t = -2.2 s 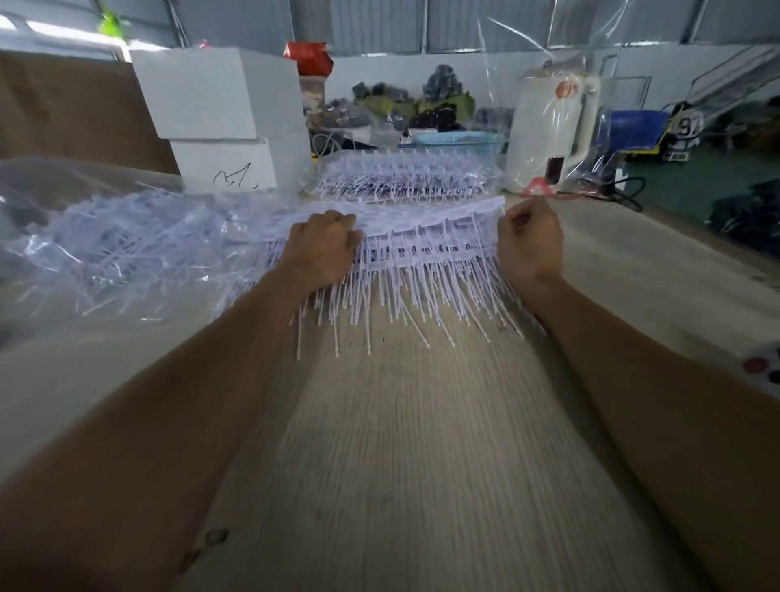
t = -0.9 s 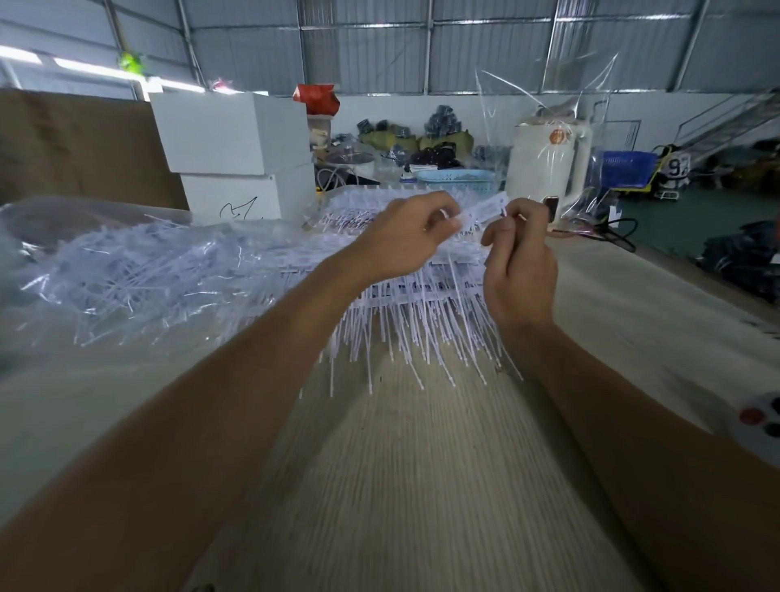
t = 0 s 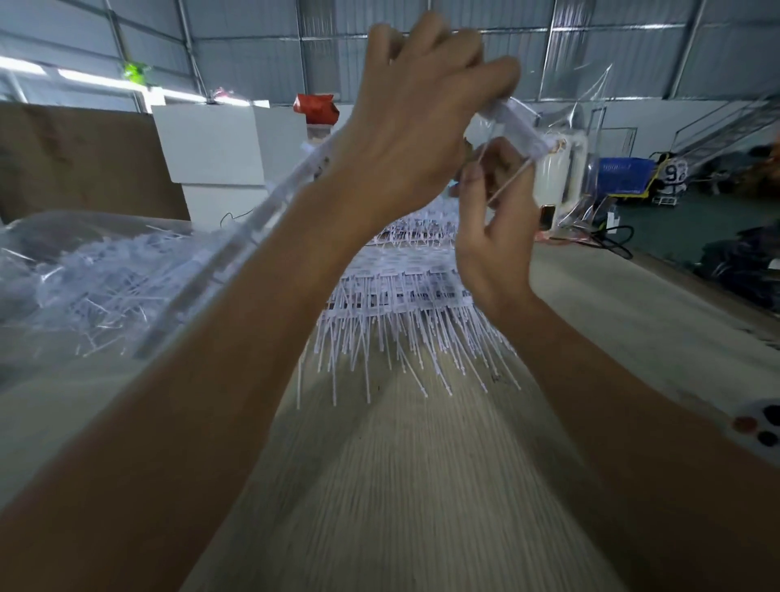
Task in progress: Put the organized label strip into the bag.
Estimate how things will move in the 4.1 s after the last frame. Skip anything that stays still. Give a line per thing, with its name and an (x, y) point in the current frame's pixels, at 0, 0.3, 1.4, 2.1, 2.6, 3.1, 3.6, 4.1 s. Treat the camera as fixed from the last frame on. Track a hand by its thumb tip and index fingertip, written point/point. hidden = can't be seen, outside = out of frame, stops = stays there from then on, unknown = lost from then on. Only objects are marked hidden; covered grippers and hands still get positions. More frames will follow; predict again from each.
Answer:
white label strip with strings: (305, 173) (277, 142) (316, 227) (430, 165) (440, 178) (437, 211) (439, 195) (412, 187)
bunch of white string labels: hidden hidden hidden hidden hidden (482, 160) (466, 168) (438, 159)
left hand: (476, 97)/(498, 84) (439, 109)/(458, 114) (432, 142)/(432, 180) (434, 146)/(426, 182) (437, 161)/(424, 179) (441, 197)/(448, 209) (436, 192)/(423, 205) (410, 174)/(413, 198)
right hand: (474, 163)/(476, 156) (425, 164)/(403, 185) (445, 180)/(442, 186) (452, 151)/(451, 158) (456, 175)/(450, 185) (461, 162)/(458, 196) (449, 184)/(457, 206) (429, 182)/(431, 178)

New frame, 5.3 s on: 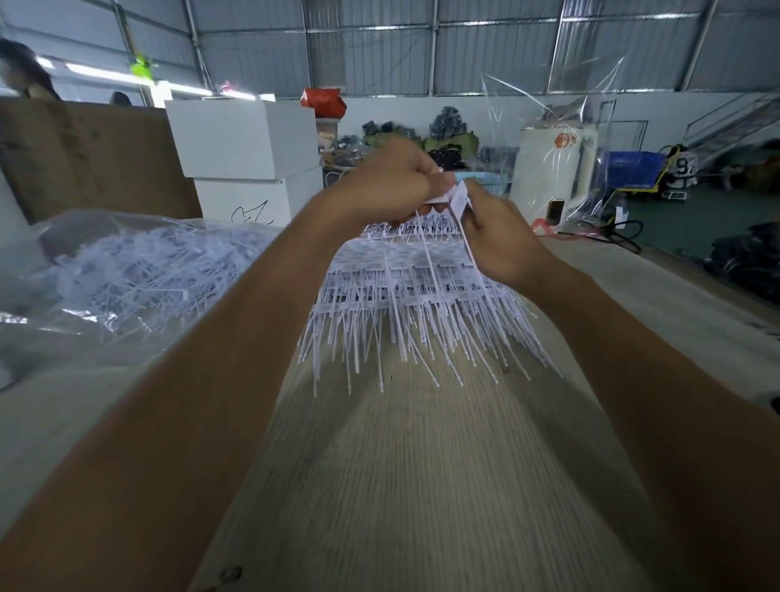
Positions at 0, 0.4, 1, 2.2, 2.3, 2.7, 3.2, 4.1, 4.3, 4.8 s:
white label strip with strings: (439, 198) (441, 195) (423, 202) (449, 184) (447, 183) (422, 189) (446, 187) (426, 196) (453, 215) (439, 200)
bunch of white string labels: (459, 198) (473, 171) (506, 189) (538, 159) (533, 151) (500, 160) (478, 178) (452, 196) (487, 188) (500, 188)
left hand: (448, 178)/(433, 213) (447, 179)/(438, 207) (425, 198)/(444, 203) (448, 163)/(426, 198) (444, 159)/(430, 198) (419, 183)/(409, 192) (449, 174)/(431, 204) (431, 203)/(416, 215) (455, 220)/(450, 231) (432, 202)/(429, 194)
right hand: (455, 201)/(443, 193) (459, 196)/(445, 212) (481, 196)/(473, 198) (470, 187)/(468, 186) (468, 186)/(464, 186) (455, 184)/(453, 192) (454, 197)/(446, 214) (447, 205)/(439, 212) (476, 204)/(471, 217) (468, 202)/(466, 210)

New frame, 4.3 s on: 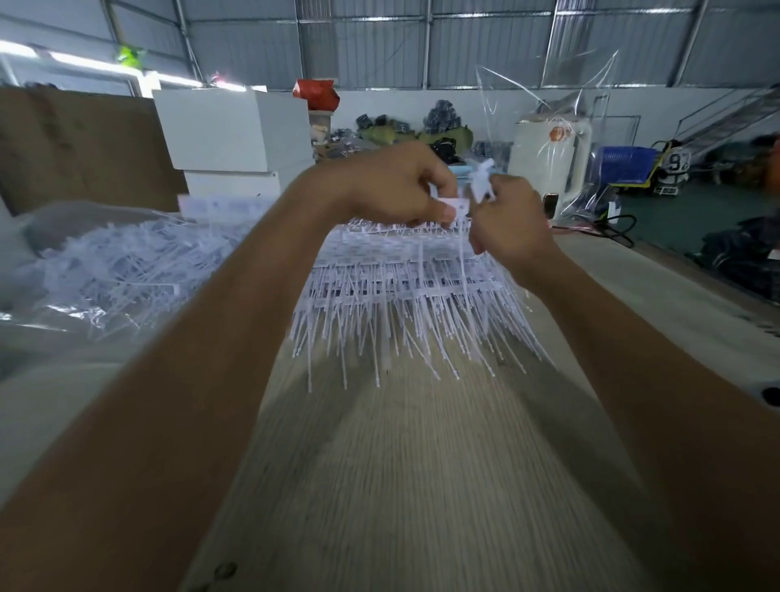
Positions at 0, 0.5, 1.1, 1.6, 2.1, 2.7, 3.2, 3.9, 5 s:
white label strip with strings: (448, 207) (435, 192) (425, 184) (426, 166) (415, 147) (393, 161) (421, 153) (421, 143) (427, 135)
bunch of white string labels: (483, 181) (496, 181) (500, 169) (501, 162) (478, 147) (445, 102) (492, 106) (490, 119) (462, 106)
left hand: (450, 213)/(446, 224) (428, 195)/(424, 186) (437, 162)/(413, 170) (436, 136)/(404, 169) (421, 129)/(411, 163) (381, 139)/(376, 160) (415, 135)/(423, 157) (442, 112)/(423, 137) (430, 101)/(428, 112)
right hand: (472, 196)/(467, 209) (464, 194)/(462, 202) (447, 188)/(454, 206) (447, 168)/(452, 192) (447, 146)/(445, 159) (413, 105)/(411, 154) (436, 146)/(439, 160) (438, 146)/(440, 154) (449, 119)/(436, 139)

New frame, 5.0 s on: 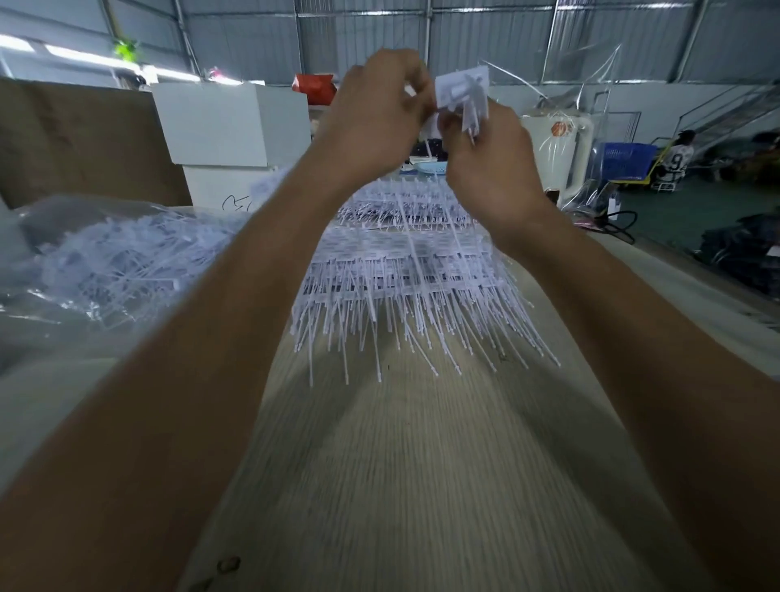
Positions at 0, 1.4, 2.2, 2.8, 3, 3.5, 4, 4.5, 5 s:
white label strip with strings: (428, 128) (373, 200) (398, 188) (411, 174) (411, 175) (412, 174) (427, 124) (420, 114) (426, 131)
bunch of white string labels: (464, 98) (489, 115) (490, 106) (546, 85) (545, 92) (486, 120) (509, 98) (488, 107) (484, 113)
left hand: (432, 93)/(429, 104) (421, 164)/(432, 132) (428, 165)/(439, 153) (423, 160)/(436, 148) (425, 160)/(434, 153) (432, 165)/(435, 150) (434, 88)/(411, 107) (420, 84)/(403, 129) (426, 117)/(410, 148)
right hand: (450, 111)/(437, 132) (455, 137)/(450, 156) (459, 132)/(462, 122) (492, 111)/(467, 114) (491, 90)/(464, 94) (438, 134)/(449, 151) (459, 117)/(470, 135) (437, 138)/(444, 141) (445, 141)/(446, 143)

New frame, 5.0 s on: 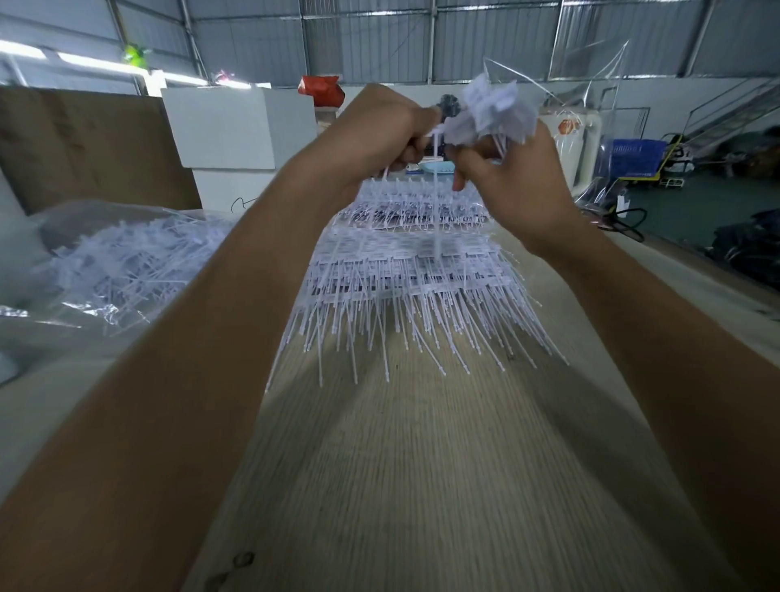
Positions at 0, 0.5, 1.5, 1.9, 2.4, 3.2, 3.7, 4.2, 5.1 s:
white label strip with strings: (435, 132) (452, 154) (441, 158) (441, 165) (433, 149) (454, 121) (429, 162) (437, 156) (447, 145)
bunch of white string labels: (492, 114) (503, 126) (537, 103) (509, 130) (515, 111) (552, 118) (529, 122) (554, 110) (532, 96)
left hand: (434, 118)/(419, 150) (459, 133)/(440, 169) (438, 159)/(440, 158) (439, 169)/(434, 168) (432, 119)/(408, 162) (463, 83)/(427, 136) (443, 127)/(429, 150) (432, 129)/(431, 141) (442, 130)/(434, 144)
right hand: (453, 141)/(455, 143) (471, 141)/(466, 151) (485, 121)/(494, 113) (448, 160)/(457, 159) (453, 146)/(461, 143) (518, 132)/(519, 137) (493, 144)/(485, 159) (505, 132)/(467, 157) (466, 142)/(458, 143)

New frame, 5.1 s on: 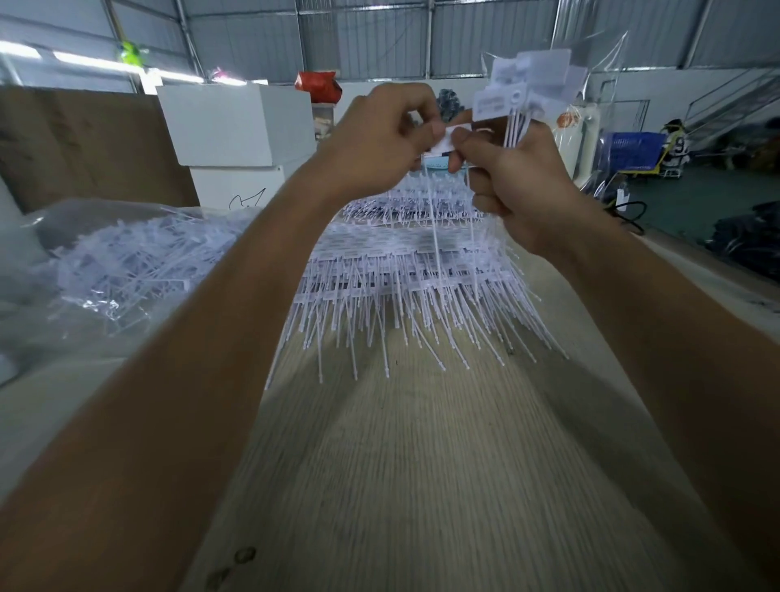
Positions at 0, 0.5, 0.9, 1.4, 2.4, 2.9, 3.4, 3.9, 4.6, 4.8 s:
white label strip with strings: (444, 139) (417, 129) (415, 122) (432, 129) (441, 117) (430, 120) (399, 137) (448, 166) (430, 80) (439, 73)
bunch of white string labels: (528, 89) (493, 88) (493, 86) (503, 90) (543, 72) (522, 76) (444, 123) (538, 85) (484, 102) (474, 100)
left hand: (438, 125)/(431, 139) (430, 111)/(423, 134) (425, 99)/(422, 120) (442, 104)/(423, 135) (434, 137)/(435, 108) (422, 102)/(419, 120) (389, 139)/(387, 141) (456, 149)/(443, 166) (420, 79)/(422, 84) (430, 84)/(435, 77)
right hand: (462, 136)/(454, 138) (435, 130)/(451, 107) (441, 128)/(444, 114) (451, 129)/(448, 159) (465, 102)/(468, 120) (456, 111)/(465, 127) (451, 142)/(435, 144) (498, 119)/(497, 119) (424, 132)/(430, 178) (443, 141)/(459, 169)

